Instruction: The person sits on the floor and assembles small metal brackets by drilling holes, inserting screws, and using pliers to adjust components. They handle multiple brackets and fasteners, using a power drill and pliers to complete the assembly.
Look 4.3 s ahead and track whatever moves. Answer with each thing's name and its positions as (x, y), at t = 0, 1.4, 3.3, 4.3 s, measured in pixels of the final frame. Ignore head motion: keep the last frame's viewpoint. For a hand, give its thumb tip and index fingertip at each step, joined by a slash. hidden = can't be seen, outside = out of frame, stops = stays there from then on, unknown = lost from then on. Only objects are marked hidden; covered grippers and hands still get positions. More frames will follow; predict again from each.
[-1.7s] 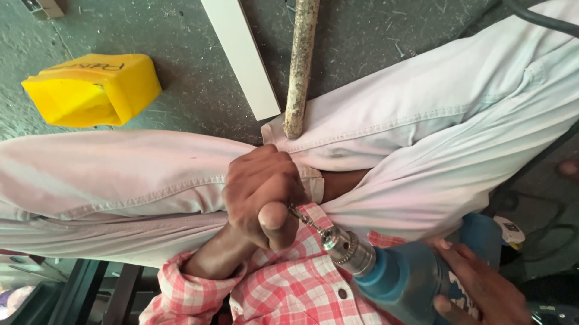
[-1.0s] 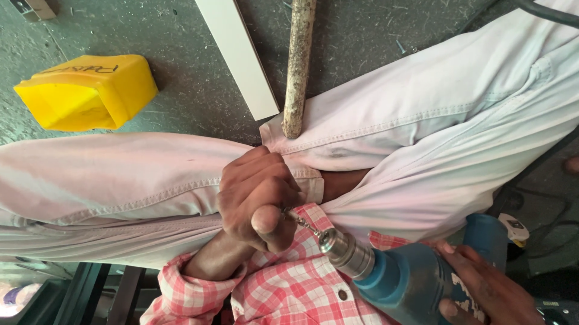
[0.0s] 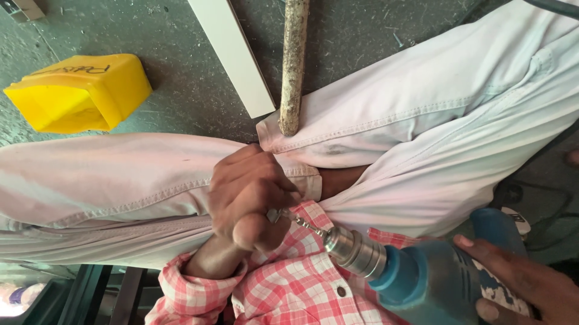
blue power drill: (436, 280) hidden (108, 50) (108, 50)
red-handled pliers: hidden hidden outside (153, 279)
short white metal bracket: (273, 215) hidden outside hidden
left hand: (257, 208)/(286, 198) (152, 121)/(191, 113) outside outside

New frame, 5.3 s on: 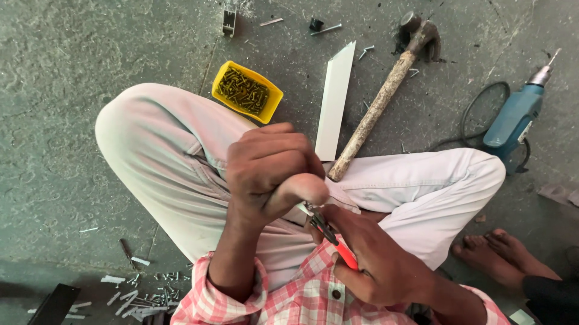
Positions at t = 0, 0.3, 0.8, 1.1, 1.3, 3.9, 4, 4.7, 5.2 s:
red-handled pliers: (333, 239) (331, 243) (337, 271) (380, 234) (383, 228) (406, 158) (407, 144) (425, 106) (425, 106)
short white metal bracket: (306, 209) (312, 206) (307, 193) (311, 196) (309, 202) hidden hidden (335, 103) (347, 97)
long white mitred metal profile: (335, 103) (335, 103) (335, 103) (335, 103) (335, 103) (335, 103) (335, 103) (335, 103) (355, 103)
left hand: (327, 200)/(304, 179) (331, 202)/(304, 182) (301, 181)/(296, 177) (320, 139)/(324, 163) (330, 139)/(320, 186) unknown
right hand: (342, 267)/(317, 233) (340, 269)/(320, 245) (342, 288)/(312, 250) (395, 258)/(373, 208) (403, 258)/(373, 224) (404, 187)/(415, 170) (405, 166)/(415, 156) (331, 114)/(356, 92) (341, 136)/(360, 103)

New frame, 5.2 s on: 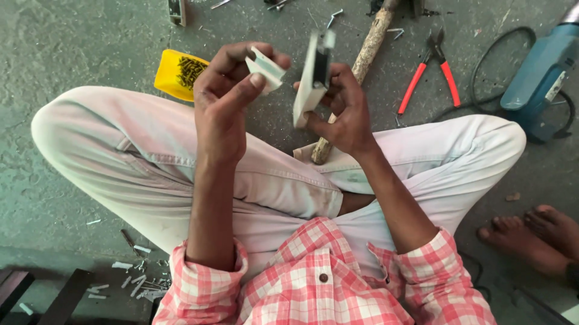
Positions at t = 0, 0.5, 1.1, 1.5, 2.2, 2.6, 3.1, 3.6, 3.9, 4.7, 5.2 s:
blue power drill: (543, 74) (543, 74) (543, 74) (546, 80) (551, 88) (553, 87) outside (506, 291) (463, 264) (504, 264) (493, 261)
short white metal bracket: (266, 70) (268, 48) (286, 58) (279, 68) (267, 64) (263, 69) (273, 80) (285, 93) (273, 110) (276, 116) (252, 109)
long white mitred metal profile: (313, 78) (299, 93) (302, 103) (298, 111) (285, 111) (280, 116) (287, 118) (280, 137) (273, 149) (283, 147) (281, 141)
left hand: (260, 78)/(265, 50) (267, 50)/(266, 37) (285, 56)/(274, 40) (277, 71)/(262, 52) (266, 58)/(262, 59) (259, 64)/(254, 64) (274, 76)/(264, 70) (285, 95)/(279, 76) (274, 111)/(272, 95) (276, 123)/(267, 95) (237, 111)/(243, 93)
right hand: (304, 116)/(317, 76) (299, 119)/(307, 90) (311, 126)/(313, 115) (462, 68)/(495, 40) (509, 124)/(565, 100) (516, 117)/outside outside outside/(512, 258) outside/(475, 234) outside/(502, 219) (434, 274)/(396, 190)

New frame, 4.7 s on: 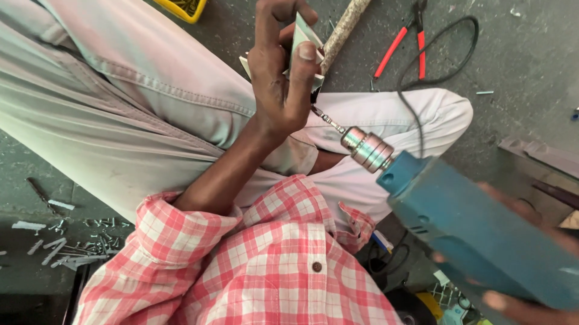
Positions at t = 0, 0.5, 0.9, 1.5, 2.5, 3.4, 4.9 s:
blue power drill: (475, 230) (477, 227) (481, 207) (480, 207) (509, 149) (485, 116) (485, 116)
short white metal bracket: (306, 38) (271, 23) (273, 21) (281, 22) (279, 19) (301, 22) (329, 71)
long white mitred metal profile: (303, 81) (295, 76) (295, 70) (297, 64) (296, 80) (316, 87) (314, 45)
left hand: (308, 46)/(300, 7) (255, 19)/outside (250, 17)/(250, 4) (273, 15)/(267, 3) (245, 9)/(283, 9) (270, 11)/outside (282, 3)/(317, 51)
right hand: (473, 284)/(478, 192) (413, 237)/(395, 155) (394, 214)/(373, 142) (388, 209)/(366, 146) (472, 179)/(509, 133) (470, 148)/(497, 136) (319, 86)/(344, 54)

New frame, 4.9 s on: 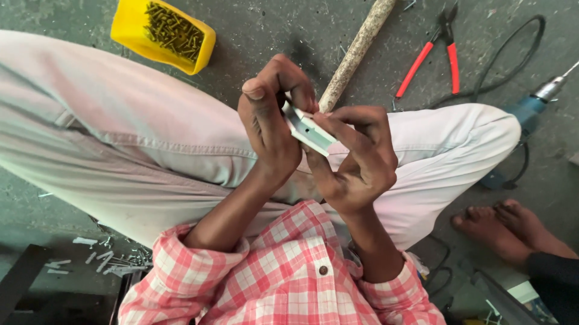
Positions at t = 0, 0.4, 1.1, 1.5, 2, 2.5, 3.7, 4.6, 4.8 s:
short white metal bracket: (310, 132) (324, 133) (329, 133) (323, 134) (316, 136) (299, 134) (318, 134) (320, 133) (343, 144)
long white mitred metal profile: (291, 113) (300, 117) (317, 82) (313, 81) (314, 90) (304, 100) (294, 78) (288, 67) (291, 89)
left hand: (248, 94)/(300, 109) (267, 88)/(307, 112) (297, 99)/(315, 113) (289, 98)/(309, 113) (234, 124)/(295, 120) (184, 114)/(271, 127) (266, 88)/(310, 109) (271, 105)/(306, 116) (241, 111)/(299, 102)
right hand: (307, 139)/(325, 113) (310, 140)/(332, 113) (310, 141)/(330, 116) (309, 144)/(330, 116) (320, 144)/(334, 113) (313, 133)/(329, 111) (311, 144)/(333, 122) (329, 149)/(335, 123) (341, 143)/(349, 120)

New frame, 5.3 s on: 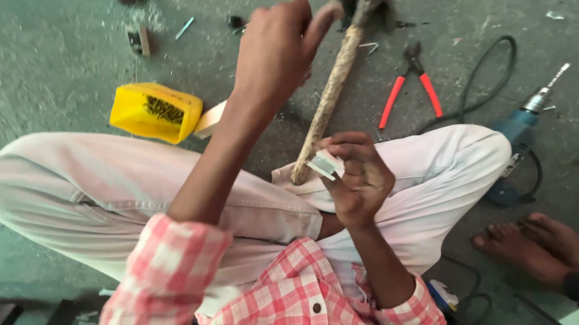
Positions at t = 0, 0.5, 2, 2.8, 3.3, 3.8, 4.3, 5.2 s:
short white metal bracket: (327, 164) (341, 119) (303, 126) (307, 124) (288, 123) (249, 118) (191, 217) (132, 182)
yellow plastic tub of screws: (156, 113) (156, 113) (156, 113) (156, 113) (156, 113) (156, 113) (156, 113) (220, 53)
left hand: (333, 12)/(305, 40) (324, 99)/(315, 96) (296, 137)/(305, 111) (299, 130)/(309, 110) (286, 131)/(277, 119) (258, 124)/(244, 103) (206, 207)/(148, 202) (145, 180)/(101, 163)
right hand: (319, 166)/(333, 147) (328, 140)/(349, 129) (325, 126)/(327, 116) (320, 122)/(326, 116) (317, 131)/(315, 124) (304, 117)/(302, 108) (187, 141)/(171, 132) (208, 71)/(210, 63)

